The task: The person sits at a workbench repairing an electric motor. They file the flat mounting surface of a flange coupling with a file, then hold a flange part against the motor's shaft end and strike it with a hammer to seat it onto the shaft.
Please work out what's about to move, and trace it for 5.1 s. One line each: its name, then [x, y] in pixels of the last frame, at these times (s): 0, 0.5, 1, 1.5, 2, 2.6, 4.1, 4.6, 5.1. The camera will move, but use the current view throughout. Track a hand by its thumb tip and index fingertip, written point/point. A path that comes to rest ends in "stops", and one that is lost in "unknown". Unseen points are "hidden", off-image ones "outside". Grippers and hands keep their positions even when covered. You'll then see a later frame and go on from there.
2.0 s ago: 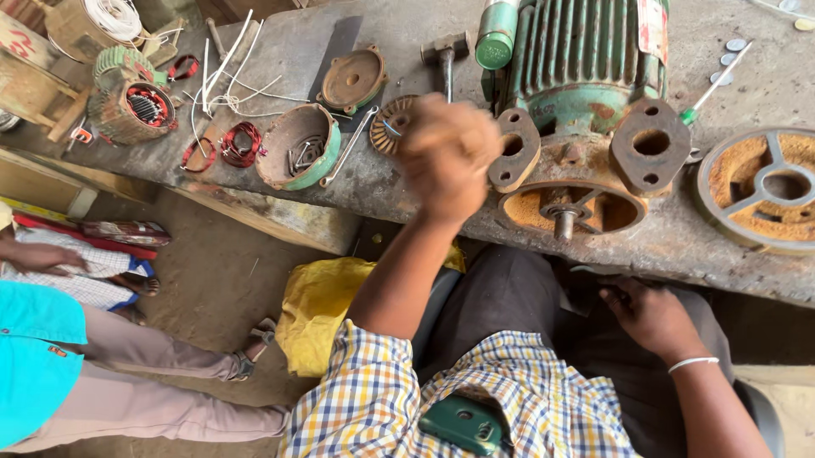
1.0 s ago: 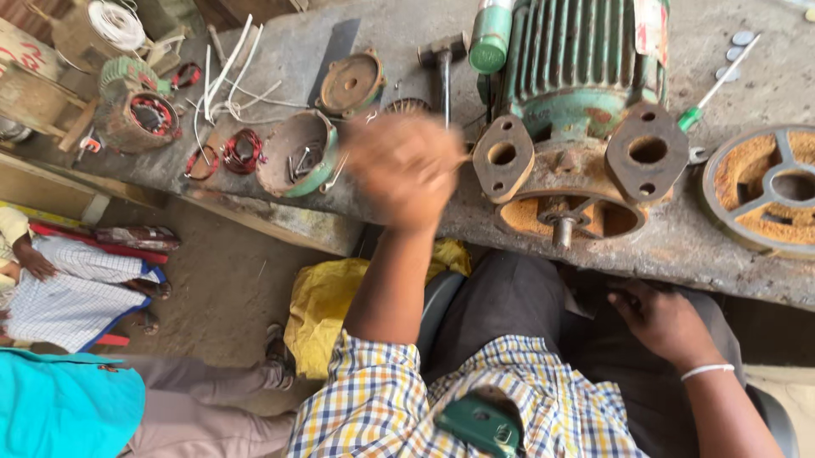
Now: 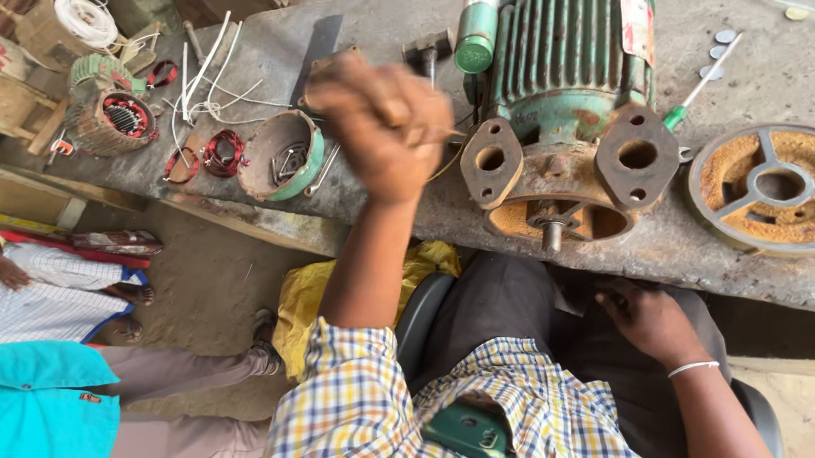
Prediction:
flat rusty steel blade (file): [376, 114] [352, 103] [359, 54] outside [340, 48] [344, 27] [153, 132] [341, 206] [298, 184]
left hand: [332, 99]/[399, 113] [365, 94]/[408, 127] [374, 58]/[411, 97] [380, 67]/[413, 95] [364, 72]/[400, 102] [379, 81]/[432, 94] [247, 172]/[299, 162] [377, 250]/[367, 224] [355, 226]/[341, 194]
right hand: [591, 293]/[596, 281] [591, 290]/[595, 278] [592, 283]/[601, 275] [592, 281]/[602, 279] [590, 282]/[599, 275] [590, 294]/[596, 283] [583, 310]/[590, 297] outside [798, 88]/[793, 90]

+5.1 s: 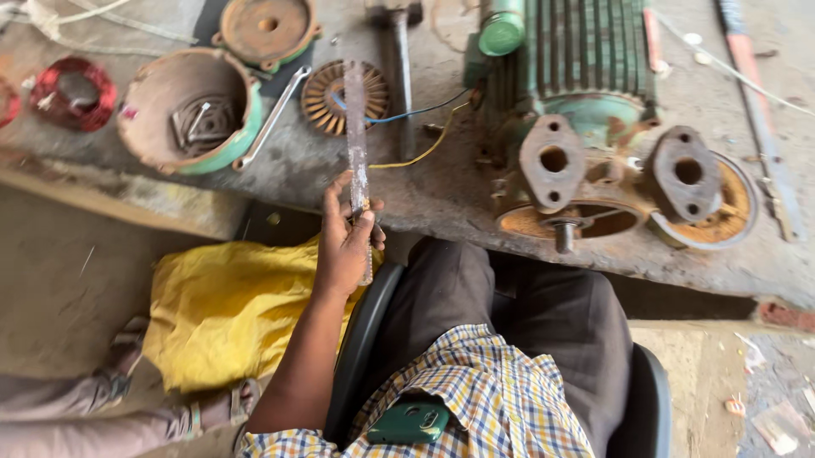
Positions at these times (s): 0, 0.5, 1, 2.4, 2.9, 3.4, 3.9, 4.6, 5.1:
flat rusty steel blade (file): [358, 168] [387, 173] [362, 139] [347, 181] stops
metal-handled hammer: [401, 61] [401, 61] [401, 61] hidden [670, 97] [686, 63] [683, 74] [654, 87] [668, 71]
left hand: [371, 214]/[351, 176] [387, 218]/[381, 176] [368, 148]/[360, 107] unknown
right hand: [786, 136]/[772, 136] [726, 146]/[731, 150] [766, 180]/[766, 181] [673, 124]/[716, 100] [664, 141]/[700, 136] [696, 114]/[709, 107] [707, 113]/[721, 102] [696, 109]/[707, 96] [694, 101]/[712, 97]

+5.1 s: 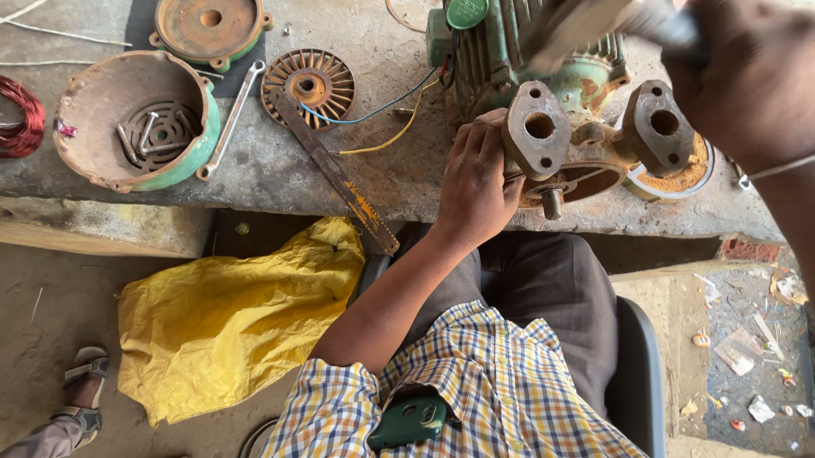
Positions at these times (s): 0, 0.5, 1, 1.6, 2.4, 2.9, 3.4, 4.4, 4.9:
flat rusty steel blade (file): [335, 172] [335, 172] [335, 172] [335, 172] [335, 172] [335, 172] [364, 184] [636, 197] [622, 148]
metal-handled hammer: [643, 19] [640, 12] [635, 21] outside [795, 117] [792, 119] [775, 126] stops
left hand: [525, 167]/[514, 113] [527, 170]/[512, 116] [524, 168]/[509, 116] [531, 151]/[541, 76] [543, 77]/[529, 73] [523, 58]/[486, 64] [383, 172]/[341, 126] [534, 198]/[489, 120] [497, 182]/[489, 129]
right hand: [677, 43]/[695, 36] [649, 56]/[673, 27] [674, 43]/[697, 36] [804, 105]/outside [774, 97]/[777, 104] [774, 95]/[774, 107] unknown

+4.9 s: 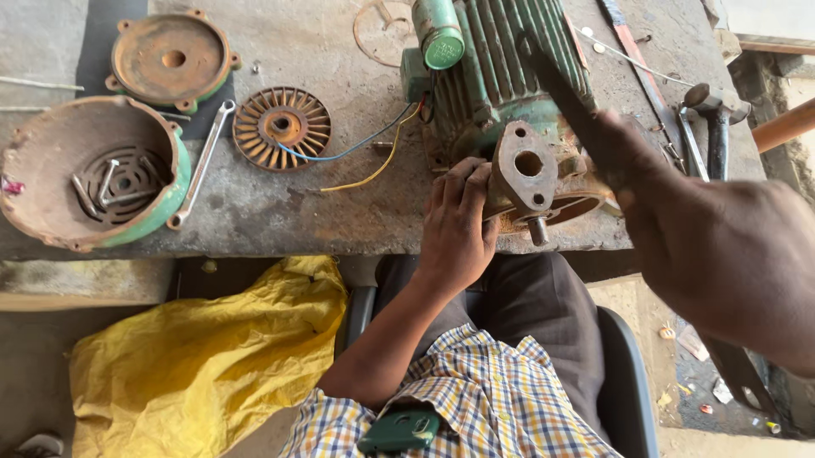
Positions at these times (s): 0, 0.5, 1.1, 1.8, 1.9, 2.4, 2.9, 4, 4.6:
flat rusty steel blade (file): [624, 184] [592, 185] [580, 187] [728, 191] [710, 152] [694, 169] [675, 133] [679, 199] [693, 212]
left hand: [495, 216]/[487, 167] [499, 214]/[490, 167] [501, 218]/[493, 168] [516, 211]/[504, 171] [514, 212]/[504, 169] [510, 210]/[504, 168] [508, 213]/[496, 173] [505, 216]/[491, 177] [538, 235]/[504, 188]
right hand: [604, 191]/[577, 116] [578, 192]/[558, 116] [577, 217]/[539, 143] [719, 192]/[694, 152] [712, 169]/[680, 133] [682, 166]/[655, 128] [668, 145]/[641, 107] [728, 197]/[710, 145] [670, 158]/[706, 125]

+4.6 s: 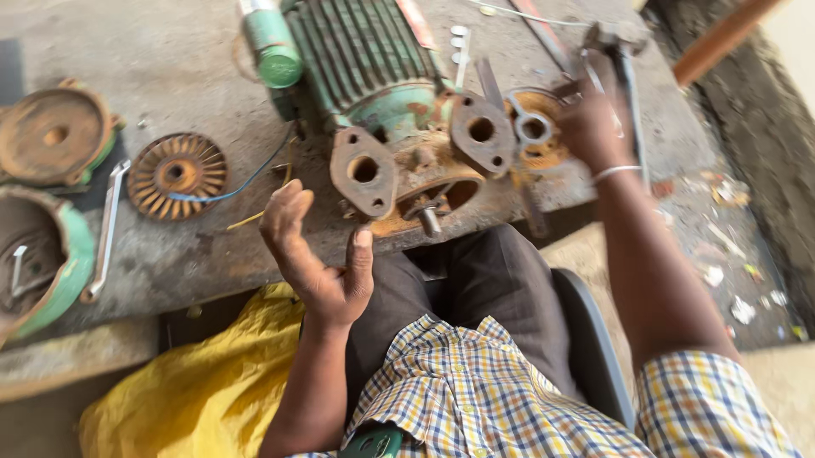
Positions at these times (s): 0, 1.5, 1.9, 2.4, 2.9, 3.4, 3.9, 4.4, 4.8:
metal-handled hammer: [628, 87] [532, 91] [555, 82] [544, 87] [560, 75] [552, 75] [532, 82] [521, 99] [555, 74]
left hand: [366, 229]/[303, 193] [388, 162]/[392, 146] stops
right hand: [546, 104]/[572, 61] [543, 108]/[554, 93] [549, 103]/[554, 91] [550, 103]/[552, 85] [551, 96]/[550, 89] [549, 101]/[557, 102] [533, 112]/[541, 114] [528, 113]/[532, 99] [558, 97]/[550, 110]

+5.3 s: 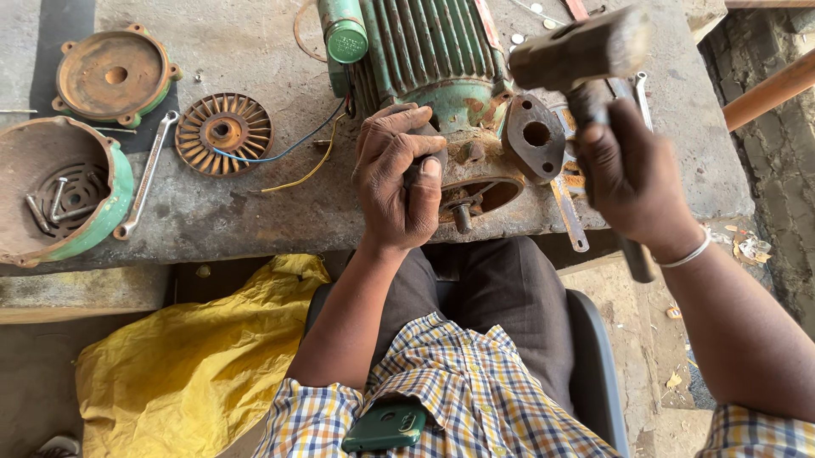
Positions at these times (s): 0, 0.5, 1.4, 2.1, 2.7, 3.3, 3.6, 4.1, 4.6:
metal-handled hammer: [591, 104] [604, 98] [580, 100] [587, 97] [586, 100] [703, 116] [695, 90] [645, 105] [643, 126]
right hand: [588, 133]/[588, 140] [602, 122]/[596, 126] [581, 124]/[575, 141] [596, 111]/[582, 125] [591, 119]/[593, 134] [678, 131]/[709, 117] [673, 99]/[705, 92] [639, 105]/[660, 87] [562, 165]/[572, 144]

